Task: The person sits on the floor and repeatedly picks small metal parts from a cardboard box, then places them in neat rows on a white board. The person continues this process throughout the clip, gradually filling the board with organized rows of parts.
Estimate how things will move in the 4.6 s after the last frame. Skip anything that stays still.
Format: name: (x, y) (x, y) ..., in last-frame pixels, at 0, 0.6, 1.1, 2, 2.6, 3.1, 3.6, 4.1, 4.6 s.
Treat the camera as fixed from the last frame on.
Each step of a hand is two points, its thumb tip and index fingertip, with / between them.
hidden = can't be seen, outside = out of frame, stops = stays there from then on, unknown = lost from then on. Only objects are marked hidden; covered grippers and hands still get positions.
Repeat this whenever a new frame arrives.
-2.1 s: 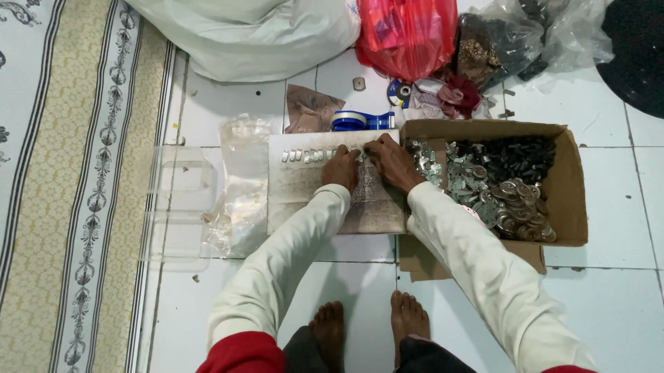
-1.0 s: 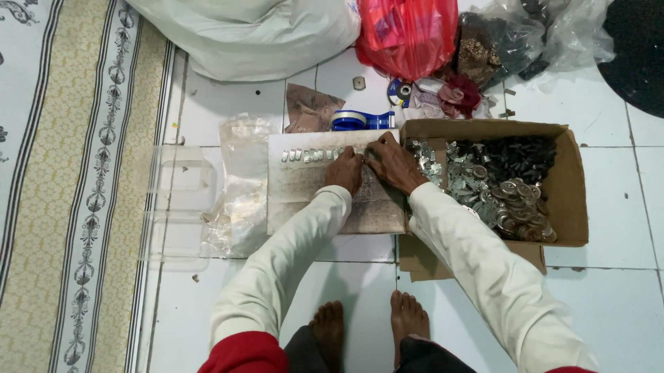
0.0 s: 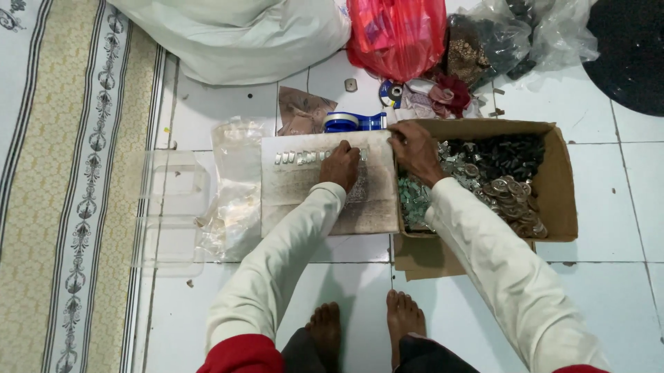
small silver metal plate: hidden hidden hidden (409, 165) (379, 161) (358, 169) (337, 173) (335, 174) (301, 172)
small silver metal plate: hidden hidden hidden (412, 167) (386, 162) (364, 173) (346, 177) (341, 184) (336, 174)
left hand: (357, 158)/(354, 160) (415, 198)/(420, 193) (414, 197)/(418, 189) (408, 163)/(403, 156) (376, 159)/(378, 153) (359, 165)/(365, 158) (342, 170)/(346, 163) (344, 172)/(346, 171) (306, 169)/(308, 164)
right hand: (388, 138)/(387, 126) (422, 182)/(419, 174) (419, 186)/(418, 179) (408, 165)/(408, 161) (388, 166)/(387, 162) (363, 171)/(365, 164) (347, 175)/(345, 162) (341, 177)/(342, 160) (332, 176)/(332, 166)

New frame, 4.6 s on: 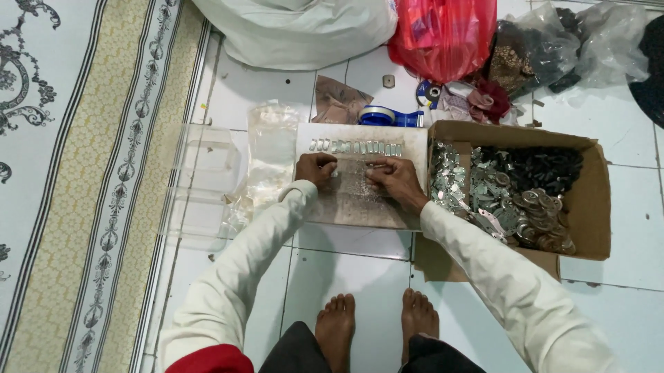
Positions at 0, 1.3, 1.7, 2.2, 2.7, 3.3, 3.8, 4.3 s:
small silver metal plate: (334, 166) (310, 161) (312, 161) hidden hidden (312, 158) stops
small silver metal plate: (335, 173) (324, 164) (324, 164) (324, 164) (323, 163) hidden hidden hidden
small silver metal plate: (369, 171) (344, 175) (346, 176) (347, 177) (348, 178) (346, 176) (348, 172) hidden
left hand: (335, 164)/(337, 159) (305, 160)/(304, 155) (312, 160)/(312, 154) (315, 160)/(314, 154) (321, 171)/(321, 164) (343, 168)/(345, 163) (347, 168)/(347, 163) (348, 165)/(345, 161)
right hand: (365, 172)/(366, 163) (345, 170)/(343, 162) (348, 172)/(345, 163) (348, 173)/(345, 165) (348, 174)/(346, 165) (345, 167)/(343, 157) stops

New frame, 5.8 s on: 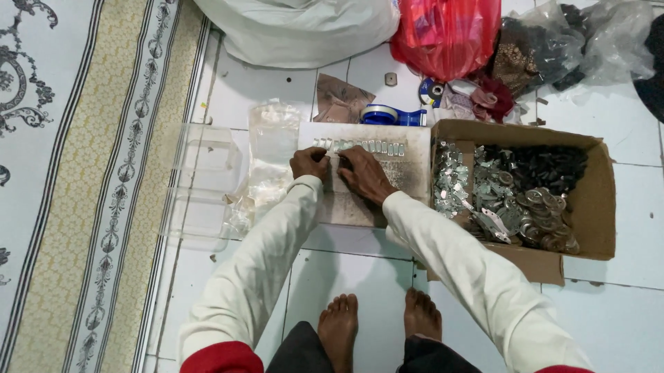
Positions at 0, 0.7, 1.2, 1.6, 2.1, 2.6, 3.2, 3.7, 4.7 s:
left hand: (327, 159)/(326, 151) (320, 169)/(328, 167) (321, 168)/(323, 170) (323, 166)/(324, 165) (428, 177)/(430, 176) (443, 183)/(440, 188) (446, 179)/(445, 177) (457, 167)/(455, 163) (466, 169)/(461, 165)
right hand: (340, 170)/(337, 154) (339, 167)/(339, 156) (332, 167)/(332, 157) (339, 164)/(336, 152) (448, 164)/(448, 153) (460, 179)/(456, 168) (462, 184)/(458, 174) (471, 170)/(471, 171) (474, 168)/(479, 165)

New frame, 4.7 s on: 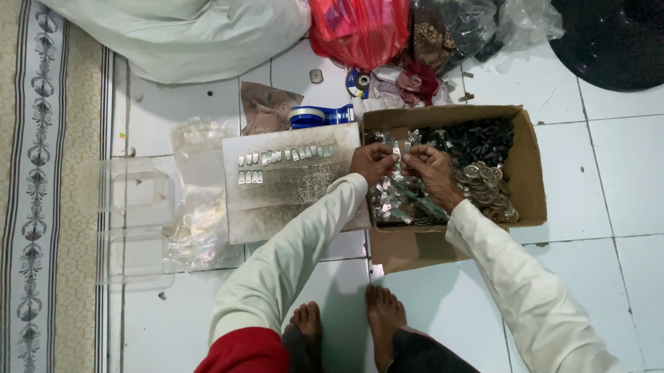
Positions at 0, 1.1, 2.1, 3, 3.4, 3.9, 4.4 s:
small silver metal plate: (396, 155) (346, 158) (279, 176) (276, 163) (273, 167) stops
small silver metal plate: (403, 157) (355, 157) (287, 176) (281, 165) (281, 165) (281, 165) (276, 169)
small silver metal plate: (405, 164) (357, 167) (288, 183) (292, 166) (289, 163) (281, 164) hidden
left hand: (397, 157)/(393, 154) (343, 158)/(342, 157) (283, 183)/(280, 177) (274, 164)/(273, 160) (270, 174)/(271, 169) (266, 182)/(268, 168) (263, 175)/(276, 162)
right hand: (403, 156)/(408, 151) (354, 156)/(359, 152) (283, 167)/(291, 164) (290, 163)/(290, 163) (292, 167)/(294, 165) (284, 172)/(280, 158) (271, 176)/(271, 165)

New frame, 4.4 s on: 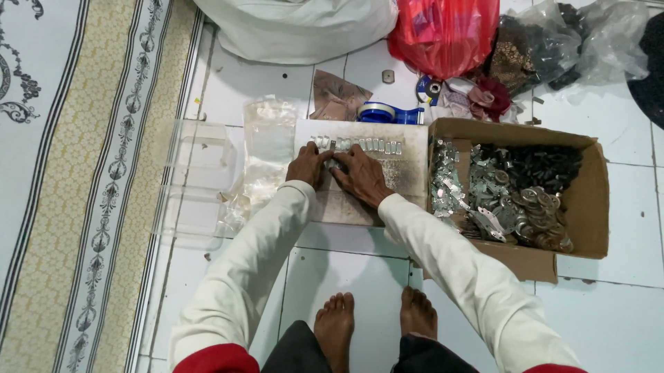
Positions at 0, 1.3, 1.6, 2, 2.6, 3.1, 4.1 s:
left hand: (318, 166)/(334, 156) (337, 151)/(334, 151) (333, 144)/(333, 145) (329, 143)/(330, 143) (330, 171)/(333, 161) (342, 165)/(343, 157) (444, 174)/(439, 179)
right hand: (333, 169)/(334, 159) (345, 171)/(344, 156) (343, 173)/(344, 156) (343, 173)/(344, 155) (349, 167)/(350, 155) (363, 160)/(362, 148) (450, 185)/(451, 177)

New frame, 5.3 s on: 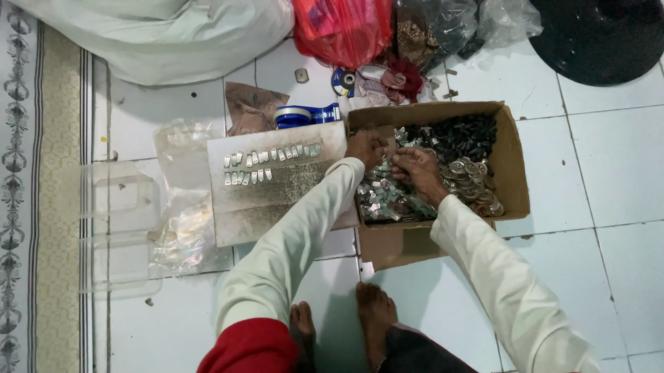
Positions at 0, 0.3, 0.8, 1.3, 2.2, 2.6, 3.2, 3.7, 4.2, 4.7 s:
small silver metal plate: (382, 148) (334, 151) (267, 165) (277, 164) stops
small silver metal plate: (393, 155) (379, 149) (292, 159) (281, 161) (281, 165) stops
left hand: (386, 151)/(386, 146) (335, 151)/(335, 145) (265, 170)/(265, 163) (274, 168)/(274, 164) (271, 176)/(272, 167) (272, 175)/(273, 166) (352, 157)/(354, 155) (373, 165)/(369, 169) (375, 160)/(374, 164) (365, 148)/(368, 142)
right hand: (393, 157)/(396, 152) (376, 150)/(378, 143) (287, 166)/(287, 158) (277, 164)/(273, 157) (283, 172)/(276, 161) (281, 173)/(276, 161) (371, 144)/(370, 139) (390, 161)/(390, 158) (383, 158)/(379, 153) (383, 145)/(384, 132)

